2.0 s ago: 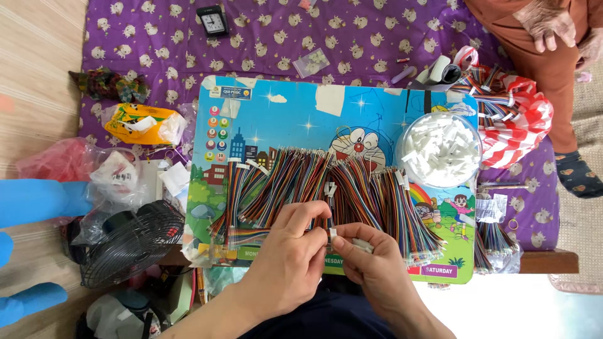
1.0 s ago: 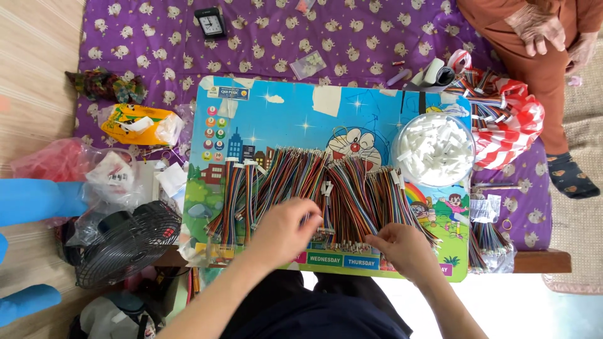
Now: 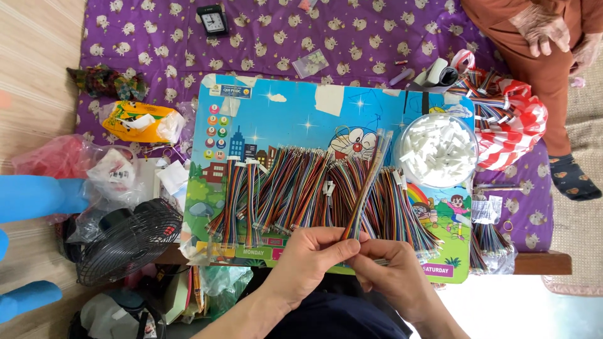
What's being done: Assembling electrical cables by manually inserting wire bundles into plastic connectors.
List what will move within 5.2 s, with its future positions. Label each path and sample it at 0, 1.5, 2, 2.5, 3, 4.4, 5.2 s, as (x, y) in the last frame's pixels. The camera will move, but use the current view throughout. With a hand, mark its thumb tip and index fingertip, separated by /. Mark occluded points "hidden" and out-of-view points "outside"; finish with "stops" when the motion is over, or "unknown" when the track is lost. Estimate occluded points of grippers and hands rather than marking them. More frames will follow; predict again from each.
rainbow wire bundle: (366, 190) (348, 227) (332, 238) (335, 239) (335, 243) (334, 250) (338, 250)
white plastic connector: hidden hidden (351, 229) (347, 223) (343, 236) (348, 251) (351, 250)
handful of white plastic connectors: hidden hidden (368, 243) (368, 257) (372, 252) (388, 271) (381, 249)
left hand: (360, 245)/(369, 236) (356, 238)/(359, 244) (343, 248)/(344, 254) (342, 250)/(342, 258) (343, 253)/(343, 262) (338, 260)/(325, 273) (340, 255)/(327, 269)
right hand: (345, 252)/(354, 277) (362, 220)/(348, 221) (360, 231)/(345, 214) (354, 231)/(342, 222) (348, 247)/(341, 241) (355, 254)/(347, 249) (354, 254)/(350, 250)

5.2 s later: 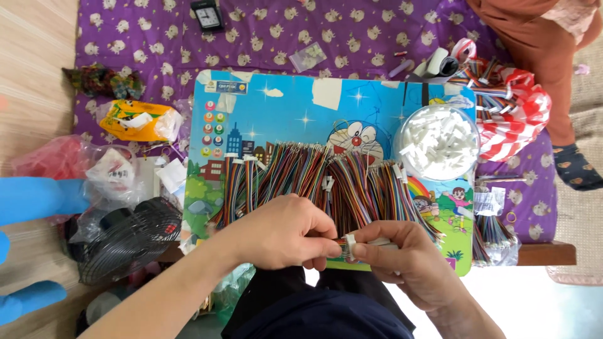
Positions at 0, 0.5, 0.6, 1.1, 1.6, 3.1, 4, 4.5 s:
rainbow wire bundle: (337, 247) (331, 237) (331, 237) (319, 234) (321, 249) (308, 232) (252, 201) (251, 199)
white plastic connector: (351, 246) (344, 240) (342, 239) (342, 233) (342, 243) (332, 230) (250, 158) (251, 158)
handful of white plastic connectors: (382, 245) (375, 243) (373, 245) (369, 245) (377, 264) (360, 240) hidden hidden
left hand: (339, 252)/(326, 266) (338, 246)/(325, 260) (337, 244)/(321, 267) (336, 242)/(321, 259) (326, 236)/(323, 254) (325, 240)/(311, 251) (260, 182)/(253, 164) (338, 229)/(343, 223)
right hand: (354, 251)/(350, 246) (346, 244)/(344, 239) (343, 244)/(342, 242) (344, 240)/(341, 237) (344, 246)/(340, 242) (336, 237)/(326, 231) (380, 226)/(382, 226) (374, 233)/(378, 230)

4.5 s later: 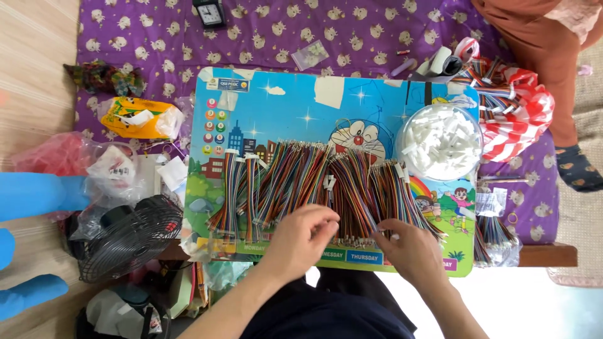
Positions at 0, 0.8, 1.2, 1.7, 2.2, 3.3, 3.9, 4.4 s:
rainbow wire bundle: hidden (347, 200) (346, 185) (334, 188) (325, 208) (311, 243) (342, 247) (304, 267)
handful of white plastic connectors: hidden (384, 245) (382, 250) (379, 257) (375, 268) (372, 234) (366, 266) (380, 267)
left hand: (336, 229)/(341, 222) (354, 242)/(360, 241) (355, 240)/(369, 234) (358, 238)/(364, 230) (326, 182)/(339, 194) (337, 222)/(345, 223) (350, 258)/(351, 263) (346, 269)/(338, 281)
right hand: (372, 233)/(377, 230) (356, 254)/(361, 252) (357, 246)/(368, 267) (345, 250)/(360, 275) (341, 265)/(339, 278) (377, 215)/(352, 199) (354, 236)/(351, 237) (360, 248)/(351, 241)

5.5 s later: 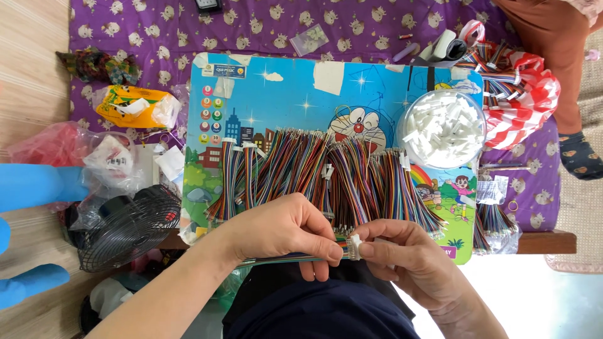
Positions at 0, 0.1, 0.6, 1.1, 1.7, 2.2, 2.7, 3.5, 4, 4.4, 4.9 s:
rainbow wire bundle: (294, 258) (294, 258) (294, 259) (300, 258) (300, 263) (305, 264) (297, 265) (299, 260) (300, 256) (338, 251) (362, 277)
white plastic connector: (354, 247) (354, 248) (354, 250) (365, 248) (361, 252) (359, 254) (359, 257) (360, 252) (359, 248) (356, 254) (375, 281)
handful of white plastic connectors: hidden hidden (381, 245) (392, 269) (391, 260) (390, 254) (387, 250) (386, 247) (388, 247) (387, 252) (396, 269)
left hand: (343, 255)/(334, 268) (344, 260)/(330, 271) (340, 258)/(332, 270) (345, 259)/(342, 266) (348, 263)/(341, 274) (346, 262)/(334, 274) (343, 271)/(331, 279) (346, 263)/(337, 273) (347, 256)/(337, 267) (342, 260)/(329, 270) (356, 282)/(341, 298)
right hand: (362, 251)/(354, 241) (362, 250)/(352, 240) (359, 253)/(351, 243) (370, 247)/(364, 240) (367, 253)/(359, 243) (366, 256)/(356, 244) (362, 257)/(353, 252) (365, 253)/(355, 245) (363, 250)/(355, 238) (357, 256)/(350, 249) (369, 272)/(363, 265)

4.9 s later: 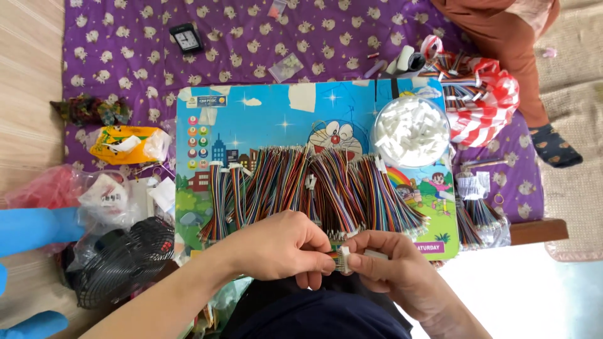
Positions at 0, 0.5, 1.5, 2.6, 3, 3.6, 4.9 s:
rainbow wire bundle: (333, 258) (339, 264) (286, 273) (311, 257) (218, 209) (217, 199) (217, 199)
white plastic connector: (345, 260) (348, 264) (353, 277) (338, 254) (215, 164) stops
rainbow wire bundle: hidden hidden hidden hidden hidden (350, 198) (318, 258)
handful of white plastic connectors: (375, 254) (378, 259) (376, 266) (366, 254) hidden hidden (384, 239)
left hand: (333, 268)/(321, 284) (340, 265)/(328, 285) (335, 266)/(316, 287) (330, 256)/(315, 267) (225, 175)/(216, 168) (341, 246)/(348, 220) (355, 234)/(349, 250)
right hand: (350, 260)/(345, 256) (341, 262)/(342, 262) (339, 268)/(340, 266) (339, 250)/(339, 250) (350, 225)/(358, 220) (353, 246)/(359, 249) (373, 201)/(345, 222)

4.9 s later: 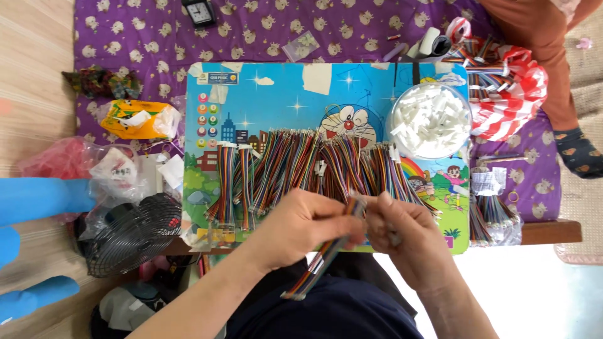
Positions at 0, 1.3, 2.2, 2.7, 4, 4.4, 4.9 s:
rainbow wire bundle: (325, 250) (310, 249) (351, 247) (296, 255) (300, 249) (339, 238) (338, 233)
white plastic connector: hidden (354, 209) (352, 236) (357, 239) (356, 239) (352, 239) (348, 233)
handful of white plastic connectors: (393, 235) (377, 247) (387, 243) (385, 240) (388, 238) (387, 240) (382, 242)
left hand: (364, 229)/(357, 244) (350, 238)/(352, 243) (351, 253)/(354, 258) (341, 252)/(335, 263) (342, 246)/(331, 257) (341, 248)/(331, 259) (343, 243)/(338, 257)
right hand: (384, 195)/(354, 215) (361, 219)/(350, 219) (358, 251)/(347, 237) (364, 249)/(351, 230) (361, 244)/(354, 233) (354, 243)/(349, 233) (348, 240)/(347, 232)

